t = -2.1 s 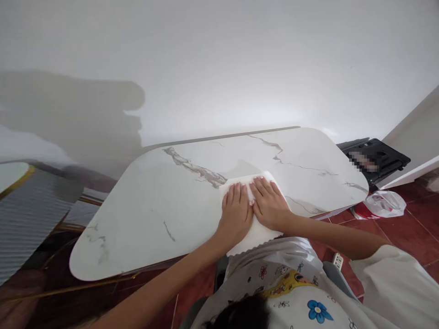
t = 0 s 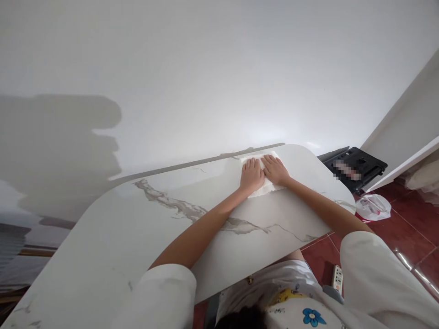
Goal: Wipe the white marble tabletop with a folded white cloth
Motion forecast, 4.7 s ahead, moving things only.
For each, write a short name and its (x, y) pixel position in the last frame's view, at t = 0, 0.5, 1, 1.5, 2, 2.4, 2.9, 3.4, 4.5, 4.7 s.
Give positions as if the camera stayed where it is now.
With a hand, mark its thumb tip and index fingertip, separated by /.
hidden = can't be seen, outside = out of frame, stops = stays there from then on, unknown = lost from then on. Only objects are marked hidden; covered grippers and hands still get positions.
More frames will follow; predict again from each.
folded white cloth: (263, 174) (257, 196) (268, 229) (288, 194) (264, 164) (266, 158) (276, 162) (285, 190) (297, 178) (286, 167)
left hand: (261, 169)/(258, 161) (255, 191)/(252, 178) (263, 221)/(259, 203) (288, 189)/(283, 176) (262, 159)/(260, 152) (264, 153)/(261, 148) (276, 156)/(273, 150) (283, 185)/(279, 173) (297, 173)/(291, 163) (286, 162)/(281, 154)
right hand: (265, 167)/(262, 158) (260, 188)/(256, 176) (268, 218)/(262, 201) (292, 187)/(285, 175) (266, 157)/(261, 150) (267, 151)/(261, 146) (279, 154)/(274, 147) (287, 182)/(281, 171) (299, 169)/(291, 161) (288, 160)/(281, 152)

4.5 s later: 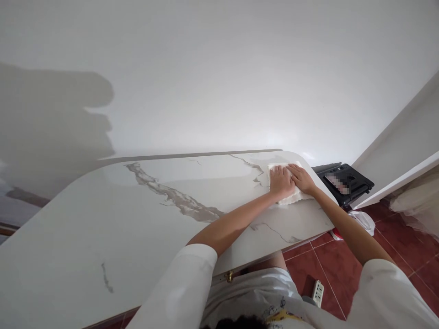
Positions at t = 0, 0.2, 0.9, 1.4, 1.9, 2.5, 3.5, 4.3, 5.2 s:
folded white cloth: (289, 184) (281, 172) (285, 158) (304, 173) (325, 200) (306, 200) (263, 160) (288, 189) (273, 194)
left hand: (290, 178)/(285, 168) (281, 168)/(277, 159) (286, 154)/(281, 149) (307, 169)/(300, 161) (327, 197)/(318, 182) (307, 198)/(303, 184) (264, 156)/(264, 151) (290, 185)/(286, 174) (273, 193)/(272, 180)
right hand: (292, 175)/(286, 167) (283, 165)/(278, 158) (285, 153)/(281, 149) (307, 167)/(301, 161) (328, 193)/(320, 182) (309, 194)/(304, 183) (267, 153)/(264, 149) (292, 181)/(286, 172) (277, 188)/(273, 177)

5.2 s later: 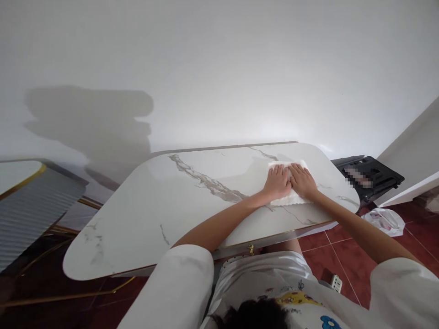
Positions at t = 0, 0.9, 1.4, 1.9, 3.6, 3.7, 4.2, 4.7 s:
folded white cloth: (289, 183) (267, 152) (260, 157) (264, 175) (263, 197) (265, 202) (258, 210) (254, 162)
left hand: (289, 181)/(288, 169) (265, 149)/(267, 143) (259, 154)/(260, 148) (263, 173)/(263, 162) (235, 259)/(234, 261) (255, 223)/(265, 216) (259, 205)/(258, 187) (250, 155)/(255, 153)
right hand: (293, 176)/(289, 167) (268, 146)/(268, 142) (263, 151)/(261, 145) (267, 168)/(264, 160) (267, 190)/(264, 177) (268, 195)/(264, 181) (263, 204)/(258, 187) (254, 157)/(254, 150)

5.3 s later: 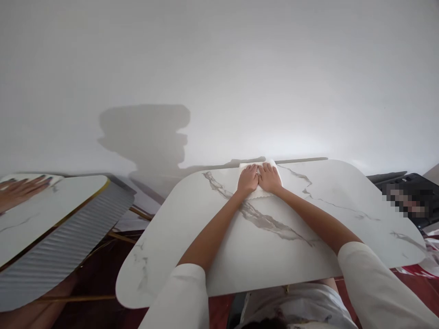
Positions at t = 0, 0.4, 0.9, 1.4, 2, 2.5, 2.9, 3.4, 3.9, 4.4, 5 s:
folded white cloth: (259, 180) (263, 208) (258, 262) (233, 224) (239, 184) (231, 178) (219, 195) (199, 257) (176, 233) (200, 194) (195, 185)
left hand: (256, 173)/(259, 166) (260, 201)/(262, 189) (255, 252)/(259, 228) (227, 215)/(234, 202) (235, 179)/(242, 172) (229, 172)/(236, 167) (214, 189)/(220, 181) (195, 247)/(203, 225) (171, 224)/(181, 208) (195, 189)/(202, 179) (189, 180)/(197, 171)
right hand: (259, 174)/(259, 166) (265, 202)/(264, 188) (261, 255)/(257, 230) (231, 218)/(234, 202) (239, 180)/(241, 171) (231, 174)/(235, 165) (217, 191)/(220, 180) (198, 251)/(202, 227) (173, 227)/(179, 209) (199, 190)/(201, 179) (190, 181)/(196, 171)

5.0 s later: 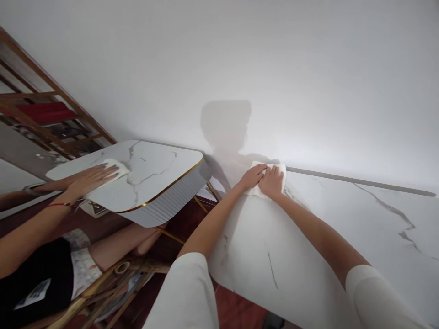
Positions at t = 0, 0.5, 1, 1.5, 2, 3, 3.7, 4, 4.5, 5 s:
folded white cloth: (265, 179) (237, 211) (239, 252) (251, 200) (267, 175) (261, 211) (271, 257) (286, 211) (280, 183) (295, 178)
left hand: (262, 173)/(268, 167) (232, 204)/(238, 193) (234, 242)/(238, 222) (249, 191)/(253, 182) (264, 169)/(268, 165) (260, 203)/(268, 192) (268, 243)/(273, 221) (284, 202)/(287, 192) (278, 174)/(281, 169) (295, 171)/(297, 167)
right hand: (264, 175)/(268, 167) (234, 208)/(239, 192) (239, 249)/(240, 224) (253, 194)/(252, 183) (267, 171)/(267, 164) (260, 207)/(266, 191) (270, 252)/(273, 224) (289, 206)/(287, 193) (282, 177)/(281, 169) (298, 175)/(297, 167)

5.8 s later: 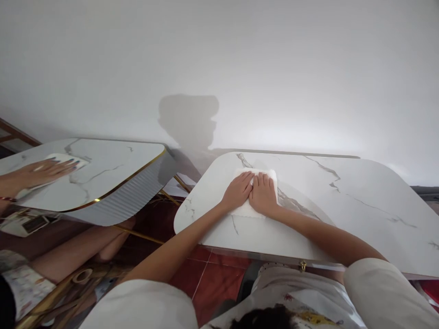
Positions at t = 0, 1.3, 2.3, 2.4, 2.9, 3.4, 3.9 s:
folded white cloth: (252, 193) (270, 180) (284, 165) (284, 169) (270, 202) (277, 235) (291, 195)
left hand: (252, 182)/(257, 174) (269, 172)/(270, 166) (282, 159)/(284, 154) (282, 163)/(284, 157) (267, 194)/(269, 182) (272, 222)/(276, 205) (288, 185)/(290, 177)
right hand: (254, 186)/(257, 174) (272, 175)/(270, 166) (284, 162)/(284, 154) (285, 165)/(285, 157) (270, 198)/(272, 184) (279, 229)/(280, 208) (293, 190)/(292, 178)

